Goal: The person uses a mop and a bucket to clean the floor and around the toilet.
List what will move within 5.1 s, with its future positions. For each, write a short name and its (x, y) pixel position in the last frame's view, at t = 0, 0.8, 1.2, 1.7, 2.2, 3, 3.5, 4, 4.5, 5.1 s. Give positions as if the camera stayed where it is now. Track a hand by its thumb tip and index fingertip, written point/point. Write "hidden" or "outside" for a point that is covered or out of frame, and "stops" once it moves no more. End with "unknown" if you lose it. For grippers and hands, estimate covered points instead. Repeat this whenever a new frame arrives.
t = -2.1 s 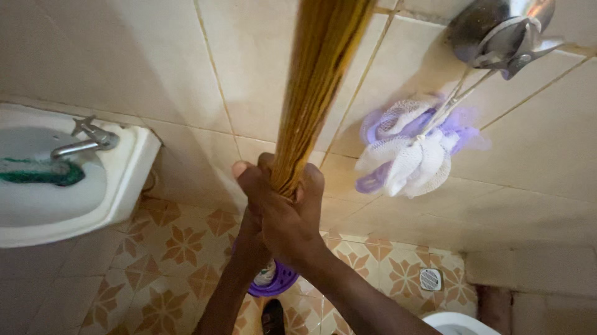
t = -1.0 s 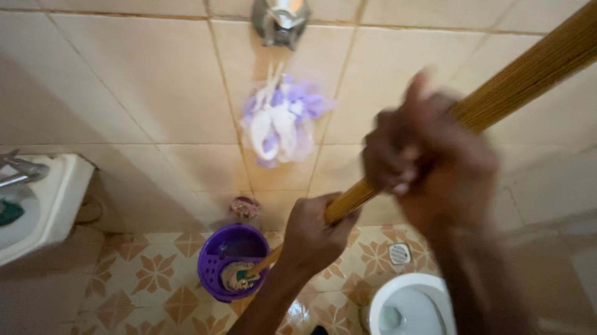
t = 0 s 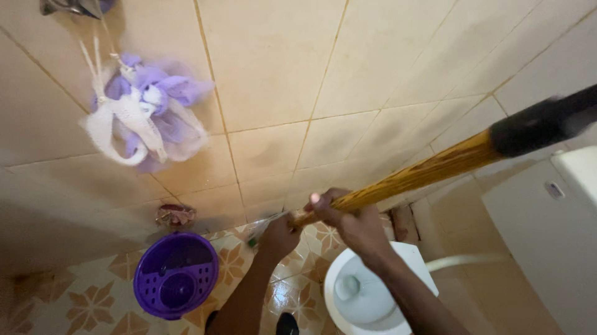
string mop with wood-grain handle: (306, 220) (362, 237) (323, 253) (191, 291) (58, 292) outside (104, 323) outside outside outside
left hand: (300, 227)/(295, 224) (367, 237)/(363, 246) (321, 265)/(315, 268) (192, 294)/(187, 291) (76, 281)/(73, 277) outside (154, 297)/(145, 309) outside outside outside
right hand: (313, 199)/(313, 216) (369, 206)/(380, 239) (330, 199)/(337, 229) (201, 277)/(202, 280) outside/(9, 316) outside outside/(2, 317) outside outside outside

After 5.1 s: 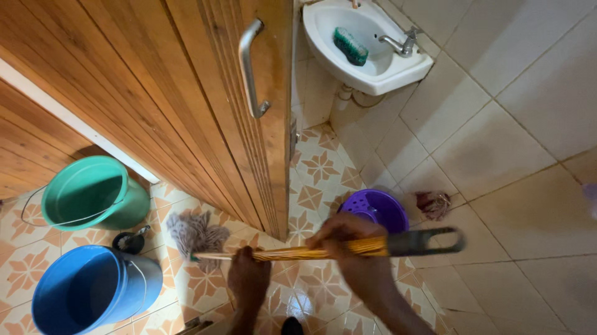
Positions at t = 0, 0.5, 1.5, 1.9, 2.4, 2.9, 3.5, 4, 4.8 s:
string mop with wood-grain handle: (272, 254) (302, 262) (269, 239) (326, 277) (454, 290) outside outside outside outside
left hand: (262, 255)/(255, 255) (288, 270)/(283, 264) (255, 245)/(245, 243) (309, 285)/(299, 289) (418, 285)/(403, 282) outside outside/(466, 334) outside outside
right hand: (322, 238)/(321, 235) (350, 227)/(350, 229) (314, 213)/(309, 221) (391, 228)/(398, 253) outside outside outside outside outside

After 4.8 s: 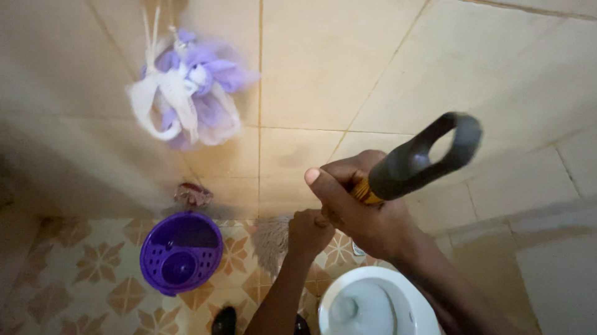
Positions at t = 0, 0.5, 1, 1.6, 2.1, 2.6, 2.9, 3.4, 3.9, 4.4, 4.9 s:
string mop with wood-grain handle: (326, 217) (330, 283) outside outside outside outside outside outside outside outside outside
left hand: (328, 215)/(324, 221) (331, 297)/(317, 294) outside outside outside (372, 311)/(383, 306) (367, 329)/(370, 321) outside outside outside outside
right hand: (314, 167)/(346, 210) (332, 212)/(340, 262) outside outside outside outside outside outside outside outside outside

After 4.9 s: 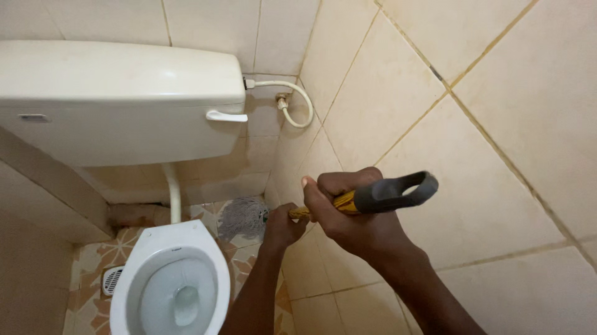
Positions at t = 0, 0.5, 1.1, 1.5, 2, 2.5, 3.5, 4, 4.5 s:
string mop with wood-grain handle: (299, 213) (279, 212) (297, 240) (319, 311) outside outside (25, 308) outside (34, 240)
left hand: (306, 218)/(300, 215) (272, 214)/(270, 213) (290, 245)/(288, 243) (321, 295)/(312, 293) outside outside (109, 274)/(108, 291) (82, 235)/(69, 232) (118, 235)/(119, 234)
right hand: (303, 187)/(334, 219) (300, 198)/(307, 219) (325, 209)/(330, 247) (327, 278)/outside outside outside outside outside outside

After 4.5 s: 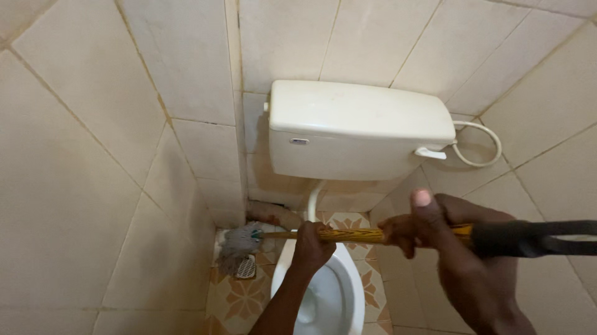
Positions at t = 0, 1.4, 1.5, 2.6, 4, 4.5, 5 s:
string mop with wood-grain handle: (336, 235) (319, 240) (310, 242) (290, 217) (281, 277) outside outside
left hand: (328, 235)/(327, 234) (315, 259)/(306, 253) (309, 268)/(300, 260) (305, 221)/(297, 228) (294, 291)/(283, 289) outside outside
right hand: (421, 187)/(403, 228) (336, 183)/(342, 221) (320, 169)/(331, 211) (260, 165)/(284, 201) (254, 194)/(288, 235) outside outside

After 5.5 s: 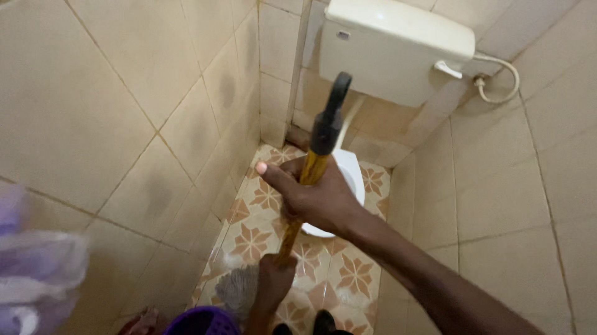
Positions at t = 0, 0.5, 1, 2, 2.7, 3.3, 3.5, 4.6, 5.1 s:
string mop with wood-grain handle: (288, 242) (373, 267) (360, 257) (260, 279) (318, 324) (272, 231) (280, 205) outside outside
left hand: (293, 257)/(287, 268) (381, 269)/(375, 273) (357, 267)/(350, 275) (266, 277)/(269, 288) (319, 315)/(321, 320) (269, 217)/(271, 226) (278, 196)/(279, 204) outside outside
right hand: (257, 165)/(293, 199) (339, 212)/(380, 253) (394, 193)/(403, 238) (212, 236)/(265, 244) (266, 327)/(307, 305) (225, 228)/(284, 216) (244, 188)/(294, 191) outside outside

